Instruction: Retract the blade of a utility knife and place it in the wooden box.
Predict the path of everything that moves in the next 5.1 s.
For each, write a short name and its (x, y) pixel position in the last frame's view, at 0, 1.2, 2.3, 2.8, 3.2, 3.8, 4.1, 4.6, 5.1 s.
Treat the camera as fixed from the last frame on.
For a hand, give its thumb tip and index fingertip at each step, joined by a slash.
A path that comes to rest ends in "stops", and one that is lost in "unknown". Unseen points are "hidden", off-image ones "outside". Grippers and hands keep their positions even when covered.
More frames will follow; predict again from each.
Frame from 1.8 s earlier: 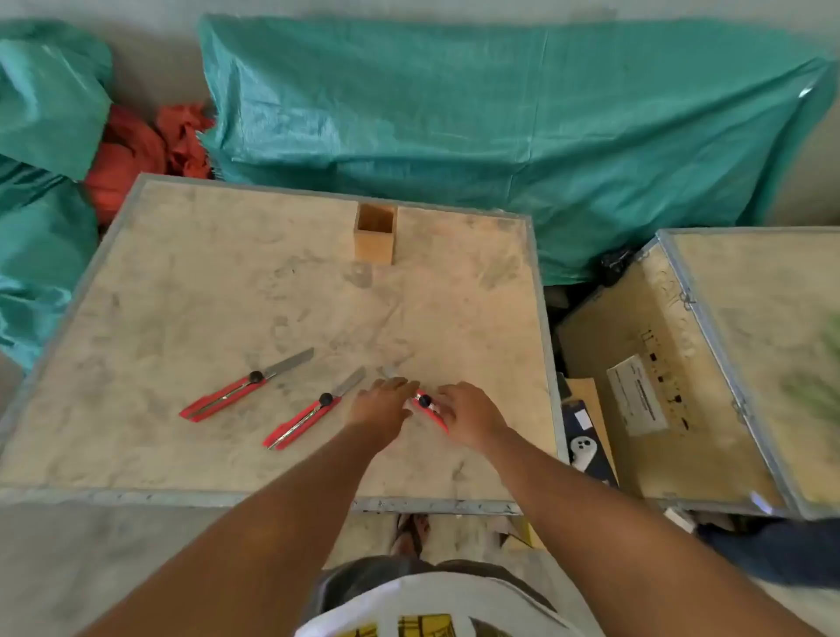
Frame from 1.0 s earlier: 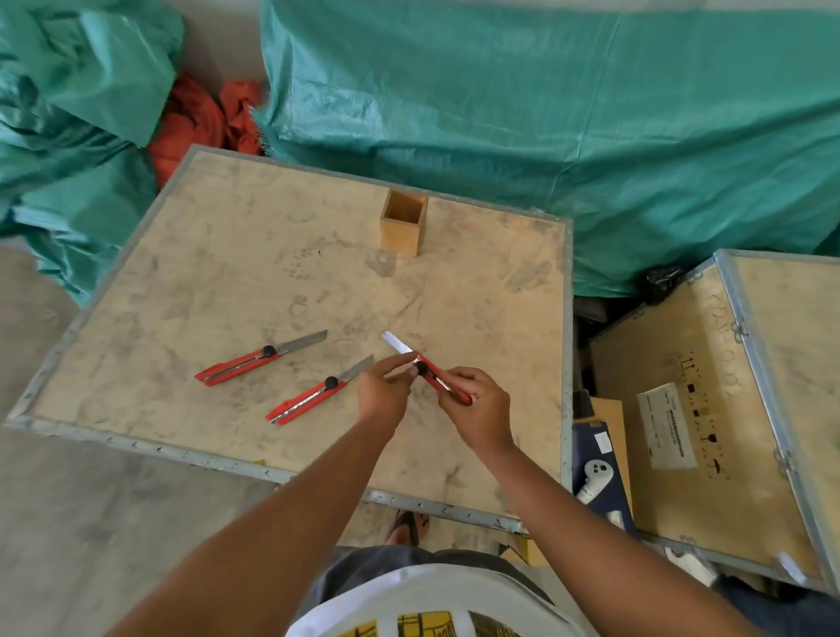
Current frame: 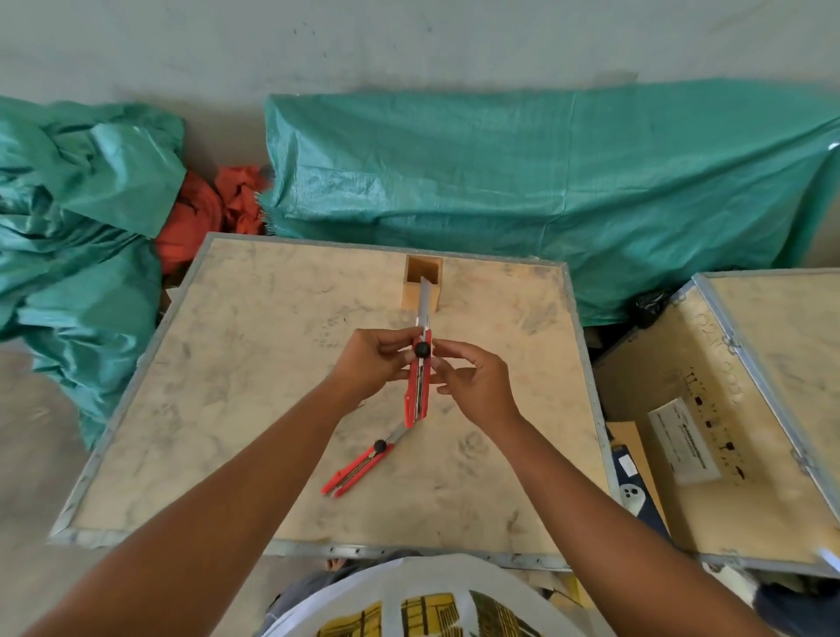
red utility knife: (420, 363) (405, 330) (408, 317) (414, 311) (422, 299) (446, 231) (434, 256) (431, 275) (430, 267)
left hand: (413, 357)/(422, 335) (393, 315)/(397, 295) (393, 302)/(395, 283) (402, 298)/(403, 278) (411, 283)/(415, 266) (404, 245)/(401, 218) (416, 287)/(407, 241) (414, 291)/(407, 251) (413, 285)/(406, 242)
right hand: (434, 362)/(433, 342) (412, 332)/(408, 314) (403, 349)/(405, 320) (408, 343)/(415, 329) (428, 308)/(424, 291) (447, 241)/(443, 222) (438, 260)/(431, 247) (439, 267)/(436, 254) (441, 266)/(438, 253)

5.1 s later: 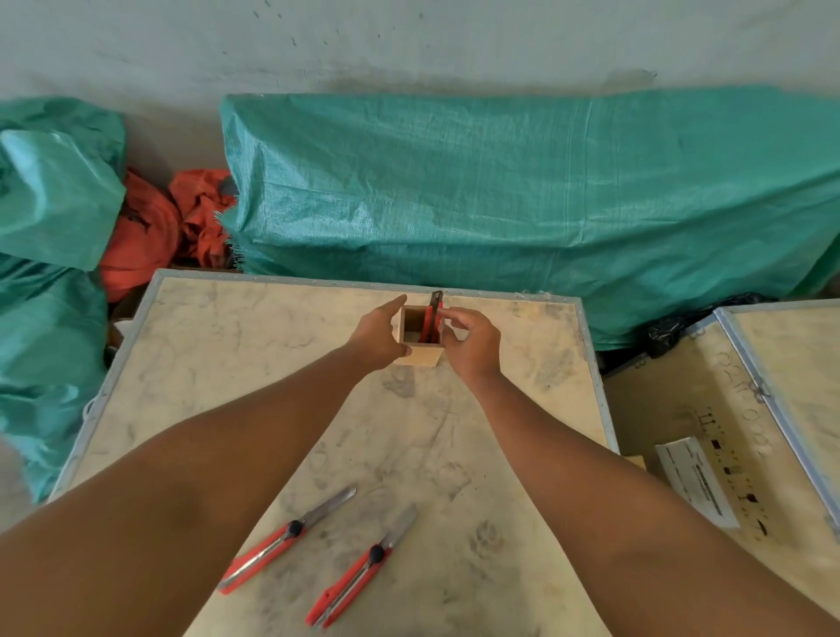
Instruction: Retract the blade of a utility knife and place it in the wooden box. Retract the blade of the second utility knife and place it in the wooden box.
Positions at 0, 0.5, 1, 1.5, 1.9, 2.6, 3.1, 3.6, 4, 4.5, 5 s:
red utility knife: (362, 570) (362, 570) (367, 568) (363, 578) (378, 525) (416, 454) (408, 433) (408, 425) (412, 421) (420, 416) (437, 339)
left hand: (412, 354)/(401, 296) (371, 467)/(365, 404) (345, 610)/(345, 560) (341, 630)/(358, 587) (360, 579)/(375, 538) (409, 502)/(409, 428) (399, 477)/(402, 416) (404, 470)/(403, 410) (406, 464)/(407, 405) (411, 457)/(417, 402) (424, 374)/(428, 330)
right hand: (445, 328)/(442, 312) (410, 464)/(403, 444) (372, 576)/(379, 550) (377, 569)/(378, 553) (392, 507)/(392, 485) (428, 455)/(422, 427) (421, 485)/(411, 460) (412, 483)/(415, 455) (415, 480)/(414, 436) (429, 446)/(427, 419) (449, 343)/(442, 311)

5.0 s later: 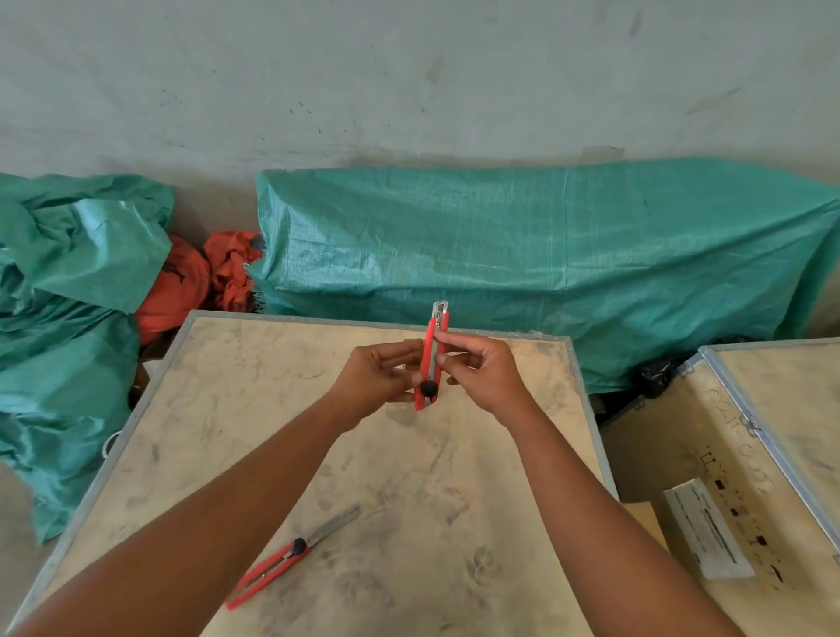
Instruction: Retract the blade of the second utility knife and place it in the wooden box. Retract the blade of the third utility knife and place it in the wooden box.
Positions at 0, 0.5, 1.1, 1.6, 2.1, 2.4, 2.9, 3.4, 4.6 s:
red utility knife: (432, 356) (427, 326) (419, 352) stops
red utility knife: (285, 558) (285, 558) (285, 558) (285, 558) (285, 558) (278, 562) (285, 559) (335, 517) (400, 455)
left hand: (420, 384)/(424, 348) (409, 366)/(397, 323) (408, 378)/(402, 339) (400, 377)/(395, 350) (288, 498)/(289, 479) (265, 593)/(265, 555) (265, 599)/(276, 562) (319, 567)/(335, 505) (393, 491)/(395, 433)
right hand: (441, 359)/(435, 332) (434, 329)/(428, 315) (432, 355)/(426, 335) (430, 369)/(429, 350) (328, 512)/(332, 491) (287, 569)/(301, 542) (299, 550)/(304, 537) (350, 492)/(346, 473) (410, 479)/(402, 457)

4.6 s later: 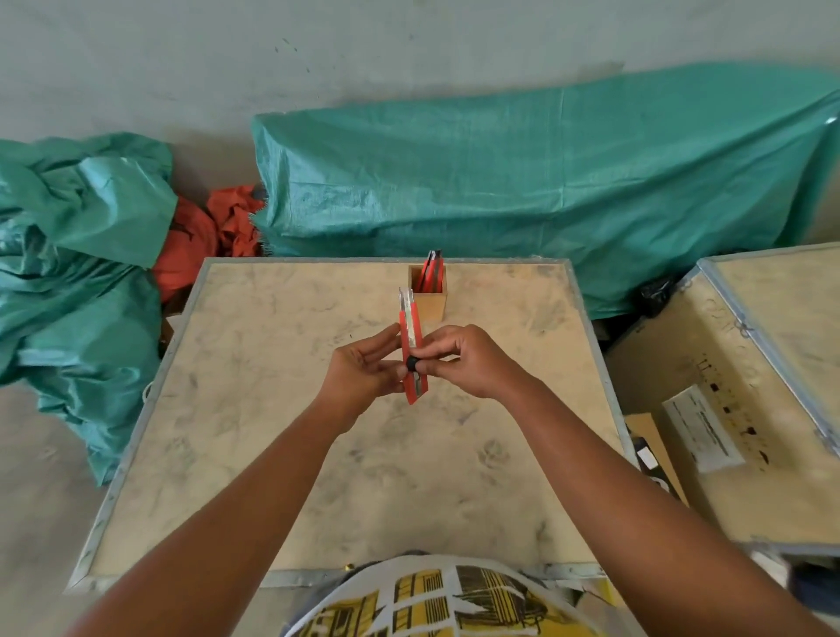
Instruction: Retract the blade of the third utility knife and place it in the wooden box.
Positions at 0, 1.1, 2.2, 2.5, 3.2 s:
red utility knife: (411, 345) (402, 317) (426, 286) (433, 248) (429, 275)
left hand: (407, 375)/(405, 328) (398, 344)/(394, 302) (415, 306)/(418, 269) (415, 268)/(413, 243) (423, 299)/(410, 264)
right hand: (422, 366)/(413, 349) (403, 349)/(407, 334) (434, 285)/(426, 262) (443, 249)/(435, 227) (441, 279)/(435, 268)

